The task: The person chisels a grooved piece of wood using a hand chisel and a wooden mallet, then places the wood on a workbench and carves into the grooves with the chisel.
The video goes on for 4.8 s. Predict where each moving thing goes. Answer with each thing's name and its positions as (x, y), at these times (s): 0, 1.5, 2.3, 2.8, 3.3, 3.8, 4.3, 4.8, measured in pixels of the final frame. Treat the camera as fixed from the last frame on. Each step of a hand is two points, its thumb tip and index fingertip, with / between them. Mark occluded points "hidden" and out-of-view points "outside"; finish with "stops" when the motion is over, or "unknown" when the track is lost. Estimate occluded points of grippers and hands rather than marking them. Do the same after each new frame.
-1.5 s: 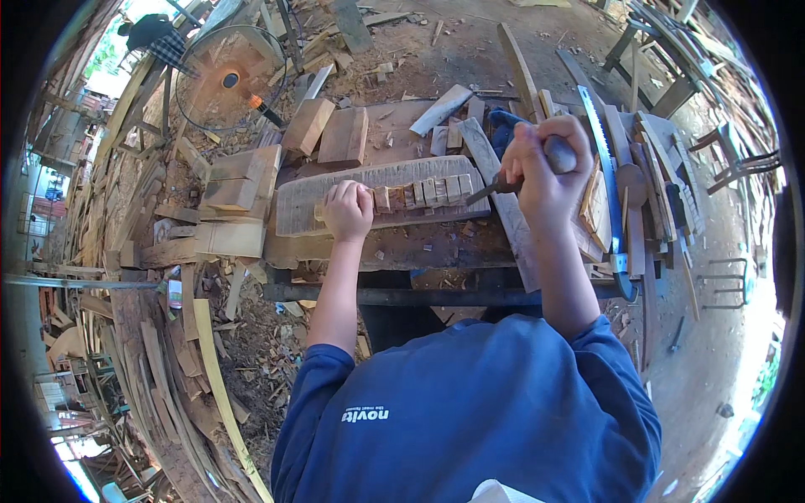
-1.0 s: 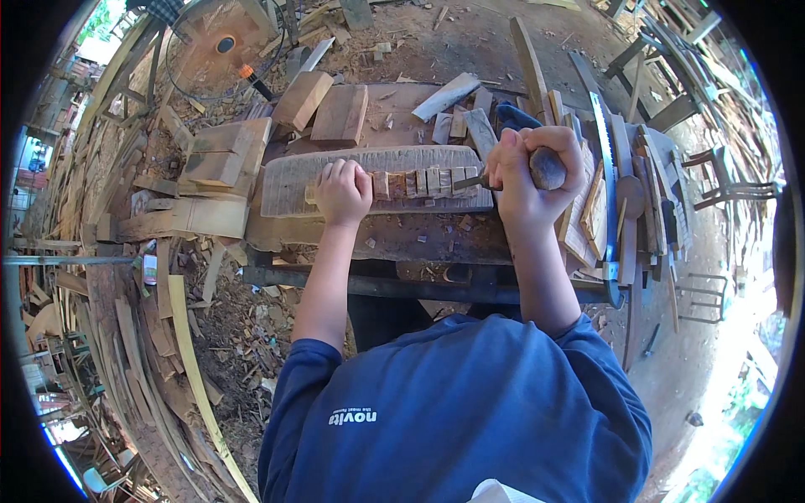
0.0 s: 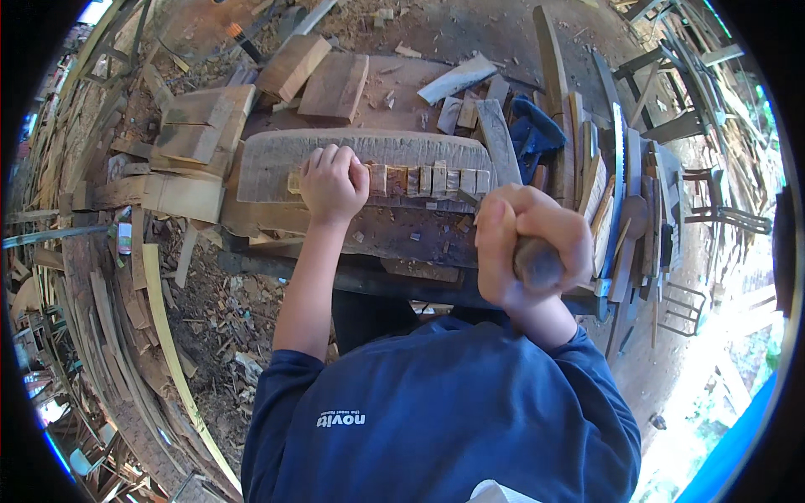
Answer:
grooved piece of wood: (390, 180) (391, 182) (390, 174) (379, 171) (409, 168) (419, 178) stops
hand chisel with wooden handle: (509, 230) (548, 215) (565, 256) (553, 275) (576, 265) (492, 189) (453, 186) (425, 186)
left hand: (353, 158)/(349, 164) (349, 168)/(347, 169) (420, 185)/(416, 156) (358, 181)/(316, 145) (378, 197)/(352, 168) (406, 198)/(375, 172) (408, 199)/(376, 171) (399, 204)/(373, 168)
right hand: (485, 199)/(513, 219) (636, 220)/(637, 239) (607, 249)/(617, 259) (571, 272)/(584, 288) (628, 265)/(641, 272) (539, 150)/(563, 165) (493, 146)/(521, 159) (462, 137)/(488, 147)

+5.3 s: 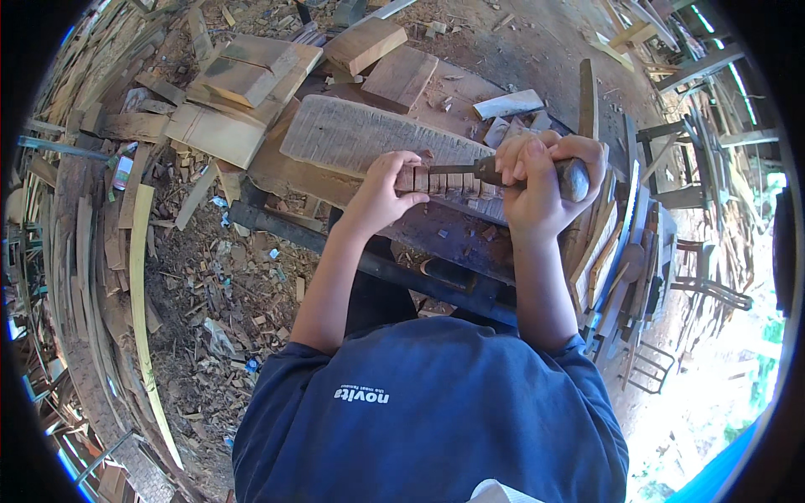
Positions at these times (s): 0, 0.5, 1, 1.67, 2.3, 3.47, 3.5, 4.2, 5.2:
grooved piece of wood: (458, 182) (458, 182) (457, 182) (461, 180) (466, 180) (462, 187) (461, 187) (477, 179) (483, 182)
hand chisel with wooden handle: (493, 171) (488, 168) (505, 161) (516, 159) (518, 168) (522, 177) (523, 178) (529, 225) (515, 160)
left hand: (425, 198)/(414, 158) (416, 196)/(406, 163) (415, 197)/(409, 164) (415, 193)/(402, 164) (416, 192)/(405, 165) (419, 202)/(410, 170) (420, 202)/(411, 170) (428, 200)/(425, 172) (430, 195)/(421, 164)
right hand: (532, 139)/(552, 149) (525, 135)/(543, 144) (548, 137)/(569, 138) (575, 137)/(599, 143) (546, 181)/(553, 153) (550, 187)/(552, 167) (548, 188)/(550, 172) (555, 244)/(563, 231) (552, 175)/(564, 149)

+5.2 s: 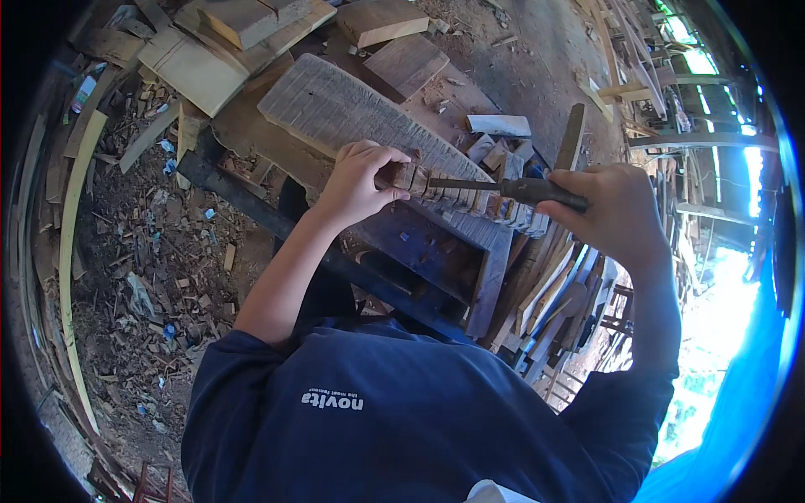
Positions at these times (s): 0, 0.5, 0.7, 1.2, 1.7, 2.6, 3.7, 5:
grooved piece of wood: (462, 196) (456, 190) (460, 195) (460, 195) (457, 193) (461, 165) (451, 204) (444, 199)
hand chisel with wooden handle: (513, 189) (504, 209) (504, 206) (506, 194) (506, 211) (482, 230) (503, 220) (493, 224)
right hand: (546, 214)/(563, 193) (533, 239)/(547, 210) (540, 231)/(546, 207) (537, 222)/(547, 192) (533, 233)/(547, 210) (501, 255)/(511, 243) (530, 249)/(548, 224) (517, 245)/(527, 229)

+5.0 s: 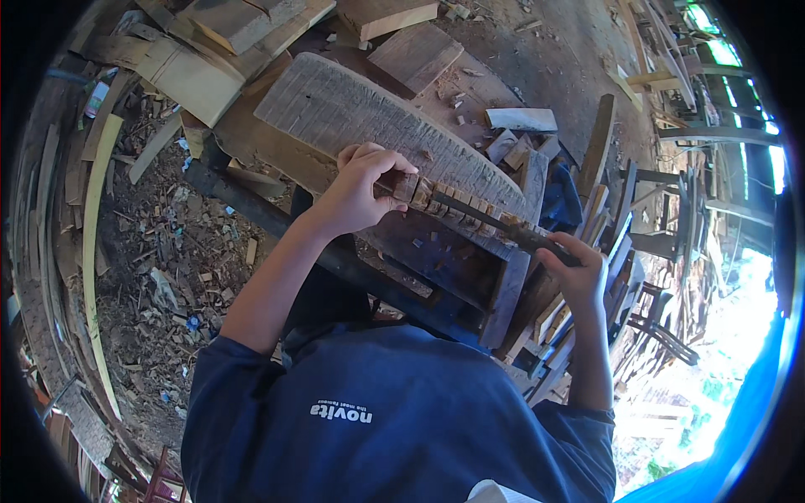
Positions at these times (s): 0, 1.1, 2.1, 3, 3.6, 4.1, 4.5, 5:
grooved piece of wood: (458, 205) (483, 202) (488, 189) (406, 163) stops
hand chisel with wooden handle: (513, 230) (468, 272) (490, 304) (532, 298) (542, 283) (547, 281) (545, 276) (539, 263)
left hand: (401, 203)/(410, 173) (403, 177)/(409, 150) (456, 234)/(474, 227) (433, 170)/(427, 163) (437, 163)/(437, 157) stops
right hand: (538, 255)/(550, 237) (483, 309)/(480, 303) (497, 339)/(500, 332) (544, 328)/(560, 316) (563, 313)/(577, 300) (566, 311)/(582, 297) (564, 308)/(579, 296) (559, 289)/(571, 279)

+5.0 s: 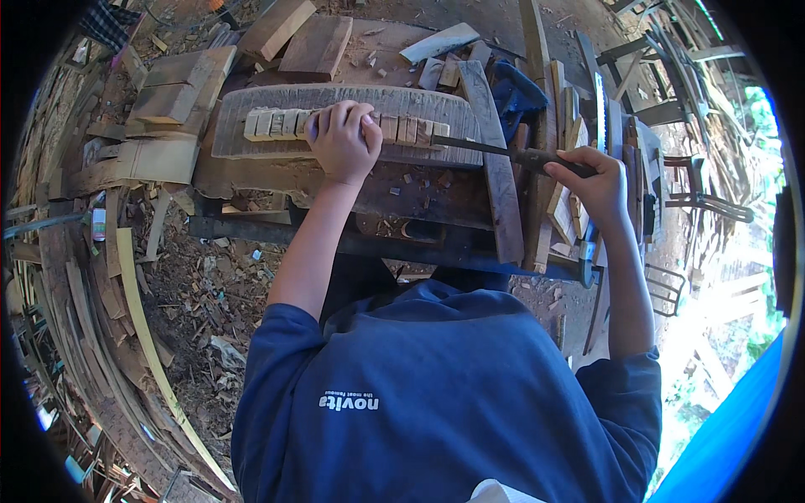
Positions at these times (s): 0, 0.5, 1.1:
right hand: (549, 169)/(559, 156) (537, 158)/(541, 147) (541, 168)/(561, 150)

